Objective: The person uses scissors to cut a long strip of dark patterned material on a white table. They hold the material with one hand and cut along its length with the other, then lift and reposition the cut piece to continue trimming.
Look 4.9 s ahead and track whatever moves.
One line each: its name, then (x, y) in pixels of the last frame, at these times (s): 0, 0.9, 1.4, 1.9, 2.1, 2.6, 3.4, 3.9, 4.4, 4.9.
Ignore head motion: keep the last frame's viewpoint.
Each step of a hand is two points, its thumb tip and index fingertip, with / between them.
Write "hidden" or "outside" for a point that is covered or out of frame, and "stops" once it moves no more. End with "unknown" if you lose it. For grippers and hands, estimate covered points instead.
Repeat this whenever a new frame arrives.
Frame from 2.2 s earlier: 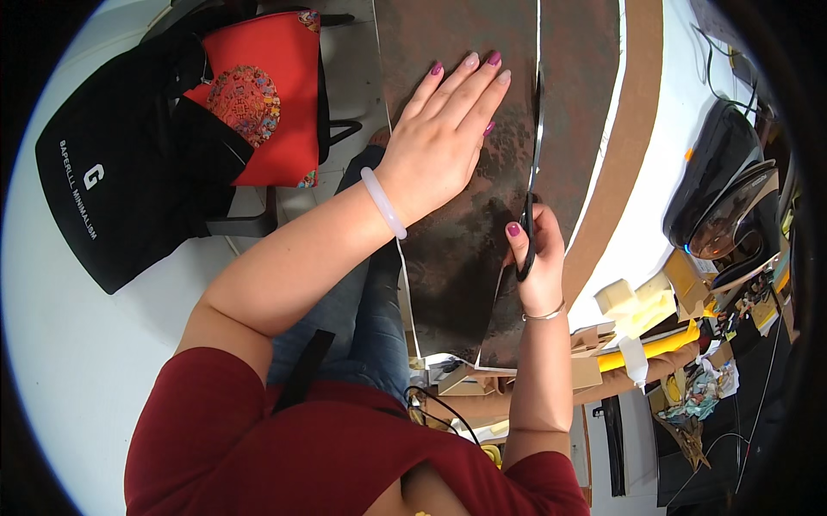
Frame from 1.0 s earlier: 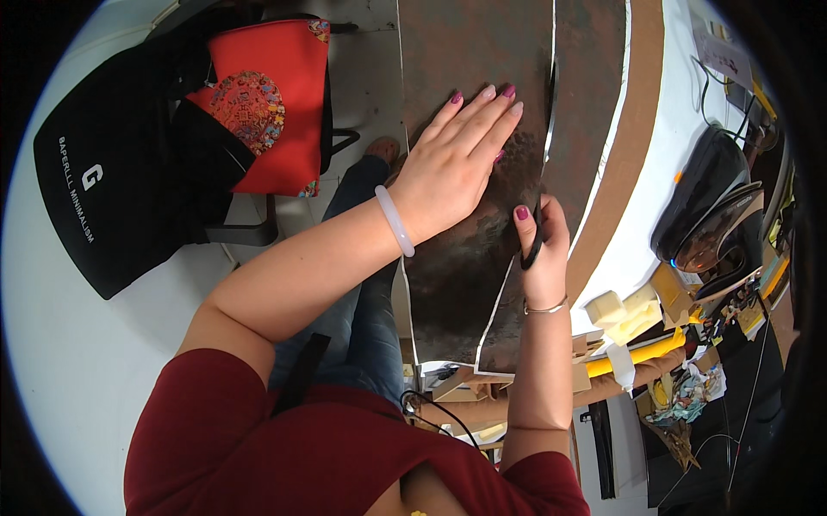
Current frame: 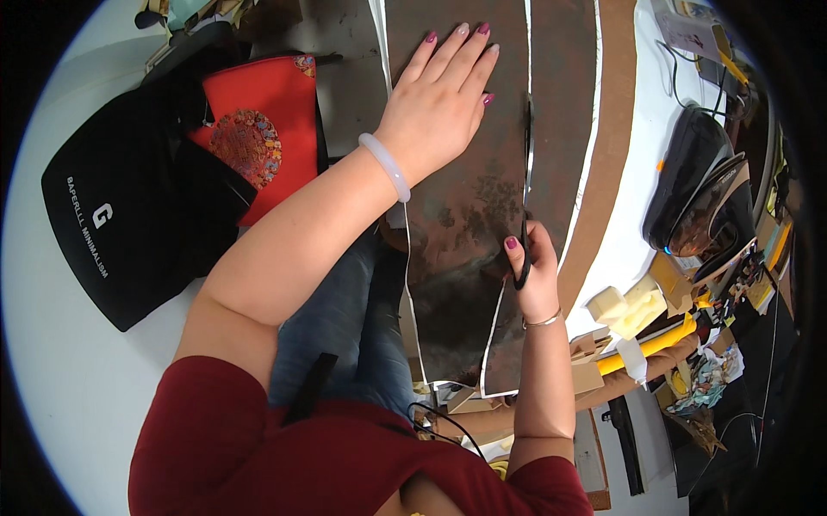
black scissors: (526, 206) (530, 186) (529, 178) (528, 169) (528, 168) (531, 153) (535, 119) (538, 105) (539, 89) (541, 69)
wide dark patterned sheet: (468, 181) (471, 178) (472, 176) (471, 181) (471, 180) (472, 179) (473, 177) (477, 173) (479, 172) (483, 173)
right hand: (503, 236)/(512, 238) (505, 215)/(512, 220) (506, 205)/(512, 211) (504, 196)/(514, 205) (505, 196)/(514, 206) (505, 183)/(517, 195) (515, 146)/(524, 163) (516, 131)/(525, 150) (519, 115)/(529, 138) (524, 96)/(529, 118)

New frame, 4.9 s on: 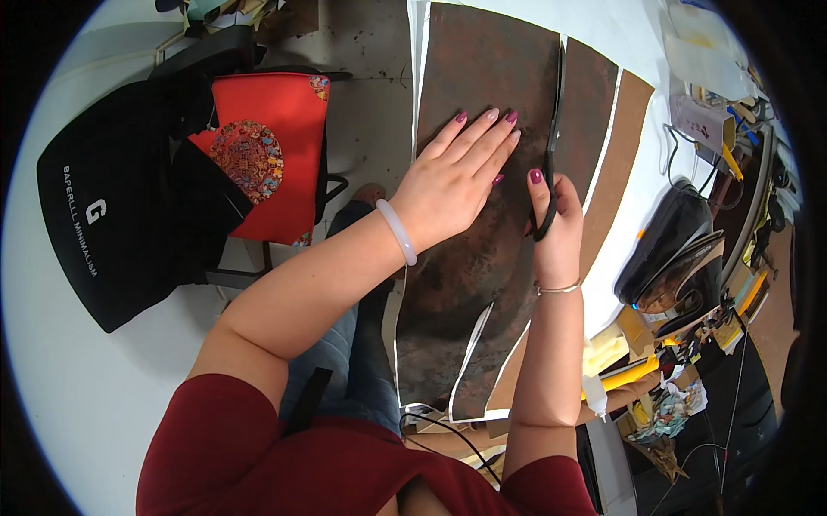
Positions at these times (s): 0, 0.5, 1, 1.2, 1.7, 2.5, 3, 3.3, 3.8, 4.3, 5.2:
black scissors: (552, 146) (555, 128) (598, 195) (605, 264) (520, 372) (436, 395) (436, 401) (433, 396) (430, 391) (430, 390) (423, 390)
wide dark patterned sheet: (481, 232) (484, 232) (468, 211) (472, 207) (454, 290) (463, 326) (463, 330) (462, 331) (462, 362) (463, 351) (458, 349)
left hand: (493, 178)/(513, 136) (490, 178)/(513, 136) (500, 153)/(520, 108) (522, 86)/(546, 50) (438, 290)/(474, 265) (416, 357)/(416, 347) (425, 364)/(425, 359) (426, 366)/(424, 363) (414, 348)/(431, 342) (440, 319)/(462, 311) (435, 324)/(452, 311)
right hand: (532, 171)/(531, 188) (535, 152)/(538, 174) (584, 224)/(572, 234) (587, 295)/(573, 303) (505, 397)/(497, 396) (431, 417)/(434, 415) (432, 423)/(435, 421) (428, 416)/(432, 415) (424, 412)/(428, 411) (422, 411)/(427, 411) (413, 411)/(421, 412)

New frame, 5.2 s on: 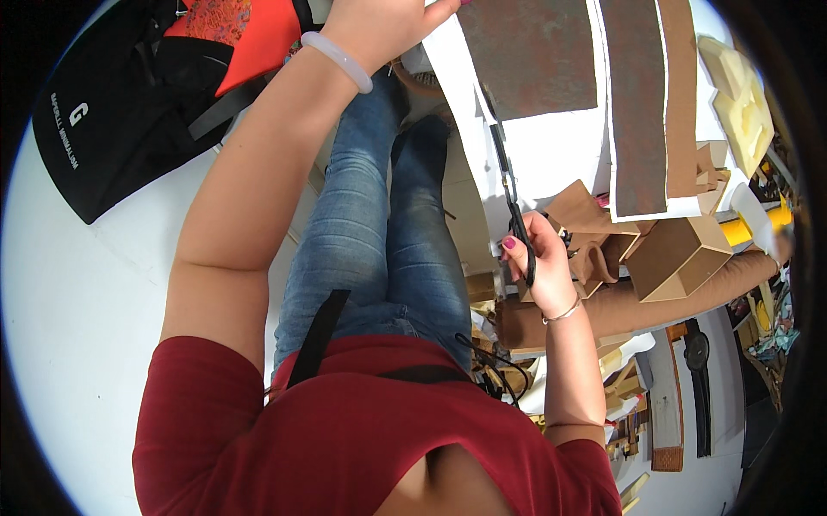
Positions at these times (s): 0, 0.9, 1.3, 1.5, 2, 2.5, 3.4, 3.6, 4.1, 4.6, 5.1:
black scissors: (510, 193) (509, 180) (506, 169) (505, 164) (503, 157) (500, 144) (502, 132) (500, 120) (503, 108) (502, 93) (502, 87)
wide dark patterned sheet: (532, 52) (529, 44) (529, 39) (530, 37) (532, 31) (535, 25) (531, 15) (530, 12) (536, 6) outside outside
right hand: (500, 238)/(516, 244) (500, 226)/(514, 231) (497, 216)/(512, 221) (496, 212)/(511, 214) (499, 204)/(507, 206) (495, 193)/(505, 195) (492, 177)/(503, 181) (492, 164)/(501, 167) (490, 161)/(506, 158) (496, 137)/(508, 145) (499, 132)/(509, 138)

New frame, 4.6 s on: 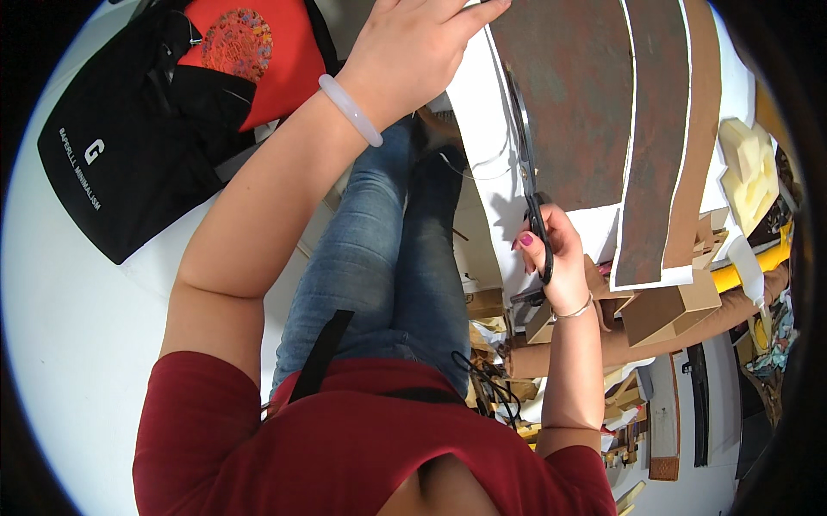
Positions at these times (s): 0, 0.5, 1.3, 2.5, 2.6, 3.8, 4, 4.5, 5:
black scissors: (529, 183) (529, 177) (528, 161) (523, 134) (523, 133) (521, 118) (516, 103) (517, 95) (515, 90)
wide dark patterned sheet: (571, 93) (569, 73) (569, 47) (566, 42) (566, 40) (559, 20) (559, 17) (559, 3) outside
left hand: (458, 28)/outside (449, 0)/outside (449, 4)/outside outside outside outside outside outside outside
right hand: (520, 231)/(529, 229) (523, 227)/(531, 225) (521, 220)/(533, 214) (515, 194)/(528, 192) (514, 191)/(527, 189) (515, 166)/(526, 170) (512, 155)/(522, 156) (512, 156)/(519, 154) (511, 143)/(521, 150)

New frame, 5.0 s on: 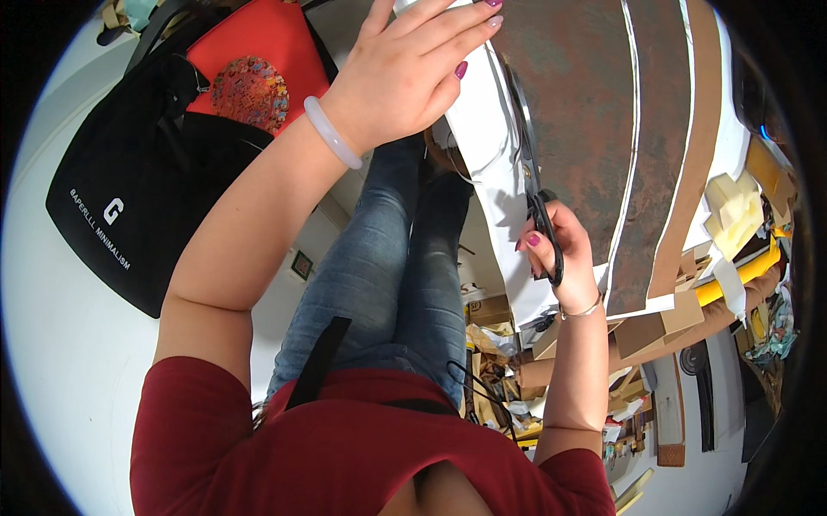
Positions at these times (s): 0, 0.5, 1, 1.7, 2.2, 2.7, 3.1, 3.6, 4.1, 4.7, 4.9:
black scissors: (530, 181) (524, 163) (517, 153) (518, 150) (515, 132) (513, 118) (512, 98) (507, 79) (517, 100) (509, 82) (506, 65)
wide dark patterned sheet: (578, 119) (575, 101) (566, 79) (561, 39) (563, 34) (561, 19) (559, 11) outside outside outside outside
left hand: (450, 70)/(493, 20) (434, 39)/outside (427, 33)/outside outside outside outside outside outside unknown
right hand: (526, 234)/(532, 231) (521, 207)/(526, 212) (514, 208)/(526, 207) (517, 209)/(530, 206) (515, 190)/(526, 188) (508, 183)/(523, 178) (507, 164)/(524, 160) (501, 144)/(519, 142) (512, 161)/(529, 160) (504, 143)/(523, 144) (499, 126)/(519, 129)

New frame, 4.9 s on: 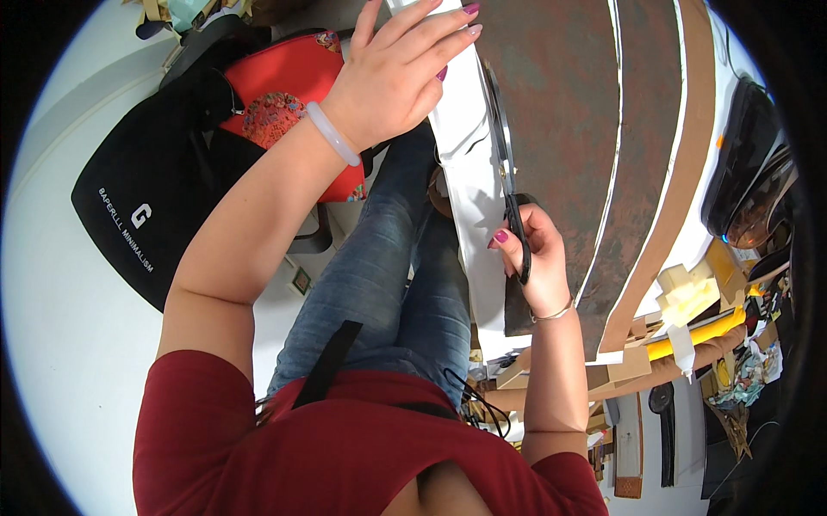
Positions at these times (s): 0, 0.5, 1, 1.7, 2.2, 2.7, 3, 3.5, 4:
black scissors: (508, 182) (509, 182) (509, 184) (509, 186) (507, 179) (505, 171) (504, 156) (504, 141) (506, 127)
wide dark patterned sheet: (561, 135) (559, 113) (559, 103) (558, 100) (555, 97) (557, 95) (558, 91) (558, 80) (559, 66)
left hand: (429, 75)/(472, 27) outside (456, 2)/outside (469, 29)/outside outside outside outside outside outside
right hand: (492, 234)/(506, 233) (495, 235)/(511, 232) (499, 233)/(511, 233) (497, 239)/(510, 236) (491, 233)/(507, 228) (489, 225)/(502, 221) (487, 214)/(503, 209) (487, 200)/(504, 196) (489, 185)/(506, 183)

